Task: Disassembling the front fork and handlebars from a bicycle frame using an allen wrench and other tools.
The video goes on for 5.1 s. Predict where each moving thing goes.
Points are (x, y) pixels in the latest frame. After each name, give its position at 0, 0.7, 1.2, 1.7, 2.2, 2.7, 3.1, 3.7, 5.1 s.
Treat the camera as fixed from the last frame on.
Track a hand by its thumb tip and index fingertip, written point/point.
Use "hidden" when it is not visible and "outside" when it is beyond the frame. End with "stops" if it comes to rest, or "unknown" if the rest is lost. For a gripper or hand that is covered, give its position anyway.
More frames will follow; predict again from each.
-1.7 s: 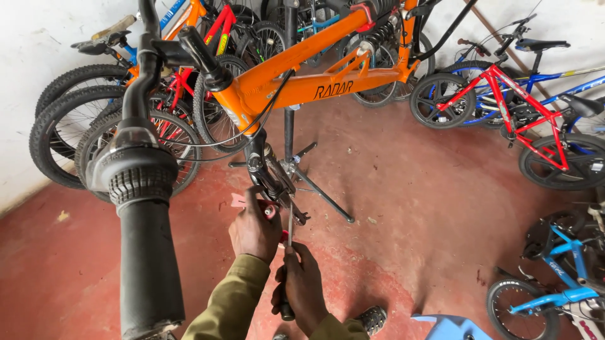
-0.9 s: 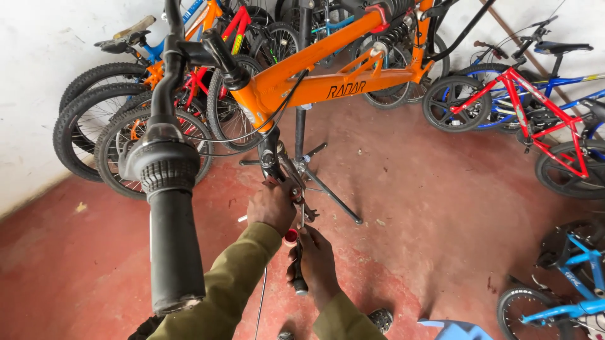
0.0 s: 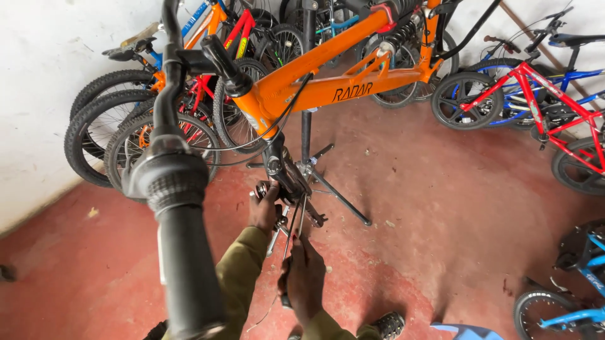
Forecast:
black-handled screwdriver: (294, 253) (302, 217) (318, 248) (328, 247) (313, 248) (422, 280) outside outside hidden
black brake cable: (288, 241) (298, 222) (319, 234) (320, 244) (290, 270) (400, 284) outside outside (527, 319)
metal brake caliper parts: (269, 203) (274, 201) (267, 201) (282, 245) (277, 266) (385, 279) outside outside (420, 264)
black handlebar and front fork assembly: (180, 66) (185, 75) (172, 63) (166, 66) stops
left hand: (275, 182)/(273, 190) (293, 161)/(289, 165) (277, 179)/(279, 188) (290, 222)/(294, 232) (300, 251)/(298, 254) (407, 276)/(402, 279) outside outside (449, 257)/(432, 241)
right hand: (298, 240)/(282, 242) (305, 211)/(296, 203) (315, 228)/(312, 246) (318, 229)/(311, 249) (302, 239)/(306, 244) (410, 295)/(412, 280) outside outside (516, 279)/(504, 271)

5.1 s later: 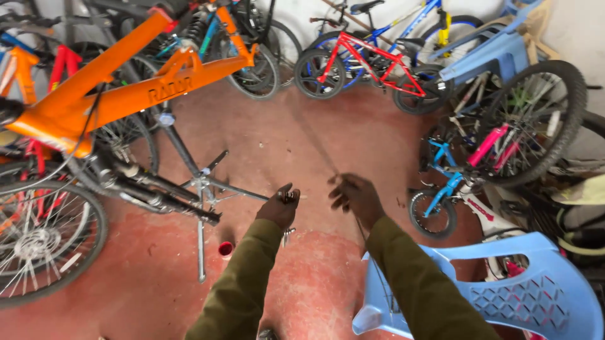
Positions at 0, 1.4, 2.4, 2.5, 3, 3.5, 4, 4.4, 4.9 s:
black brake cable: (352, 203) (240, 247) (163, 322) (155, 278) (48, 288) outside outside outside outside
metal brake caliper parts: (288, 206) (199, 276) outside outside outside outside outside outside outside
left hand: (301, 189)/(293, 185) (212, 256)/(207, 254) outside outside outside outside outside outside outside
right hand: (339, 181)/(333, 180) (236, 253)/(226, 247) (208, 270)/(197, 284) (220, 213)/(206, 217) (217, 254)/(209, 242) outside outside outside outside

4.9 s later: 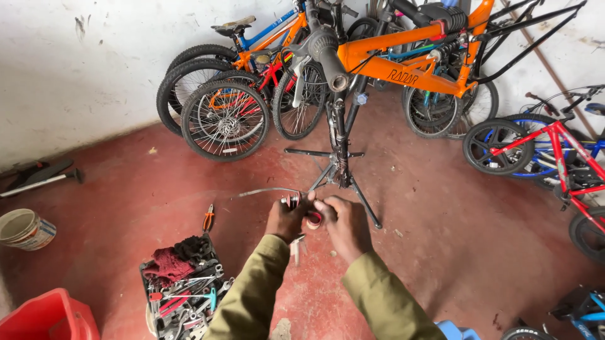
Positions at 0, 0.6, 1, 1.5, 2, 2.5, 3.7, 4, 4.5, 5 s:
black brake cable: (291, 192) (283, 152) (275, 166) (289, 179) (310, 185) (307, 183) (309, 166) (302, 173) (295, 192) (325, 214)
metal brake caliper parts: (295, 213) (243, 190) (264, 194) (274, 189) (290, 190) (283, 177) (283, 171) (284, 192) (259, 192) (295, 201)
left hand: (314, 198)/(313, 213) (255, 180)/(253, 166) (278, 176)/(277, 168) (290, 187)/(294, 179) (311, 179)/(306, 174) (302, 166)/(301, 169) (301, 154)/(298, 159) (297, 169)/(299, 175) (272, 169)/(274, 175) (316, 186)/(315, 192)
right hand: (315, 203)/(318, 211) (336, 143)/(330, 150) (310, 187)/(309, 192) (293, 185)/(302, 195) (324, 143)/(322, 161) (310, 175)/(328, 153) (321, 193)/(309, 220) (326, 198)/(320, 212) (408, 164)/(388, 162) (324, 182)/(328, 179)

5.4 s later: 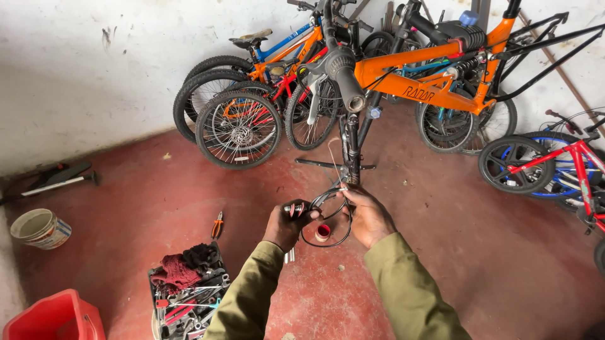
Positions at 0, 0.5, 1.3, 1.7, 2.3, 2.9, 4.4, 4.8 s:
black brake cable: (327, 217) (306, 209) (323, 233) (325, 202) (327, 212) (317, 203) (349, 213) (347, 211)
metal brake caliper parts: (294, 218) (263, 214) (299, 208) (299, 219) (304, 215) (288, 217) (320, 203) (320, 212)
left hand: (323, 212)/(319, 209) (285, 200)/(286, 203) (321, 198)/(317, 192) (314, 200)/(313, 195) (311, 189)/(322, 197) (297, 193)/(303, 199) (344, 198)/(308, 179) (340, 200)/(335, 198)
right hand: (345, 186)/(344, 183) (424, 159)/(416, 157) (323, 209)/(324, 212) (334, 187)/(336, 193) (337, 189)/(340, 190) (376, 169)/(365, 168) (345, 196)/(342, 188) (363, 178)/(346, 189)

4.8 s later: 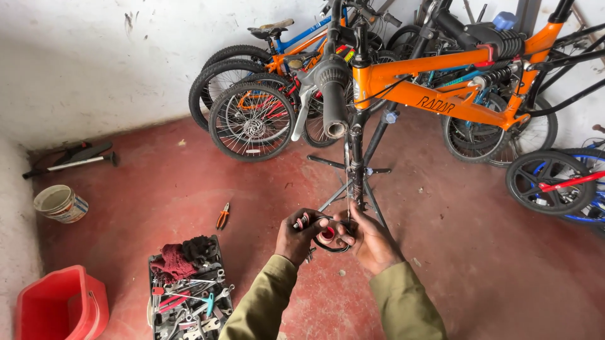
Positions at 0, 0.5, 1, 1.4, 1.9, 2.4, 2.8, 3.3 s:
black brake cable: (333, 234) (330, 232) (332, 225) (337, 221) (346, 226) (421, 317) outside outside
metal brake caliper parts: (304, 231) (303, 241) (310, 213) (304, 233) (308, 237) (388, 308) outside outside
left hand: (328, 221)/(323, 218) (326, 223)/(323, 227) (322, 216)/(315, 205) (320, 211)/(315, 200) (325, 224)/(315, 218) (409, 308)/(413, 288) outside outside
right hand: (353, 201)/(334, 210) (321, 218)/(323, 217) (320, 206)/(326, 204) (326, 204)/(332, 203) (362, 213)/(356, 213) (440, 324)/(444, 325) outside outside

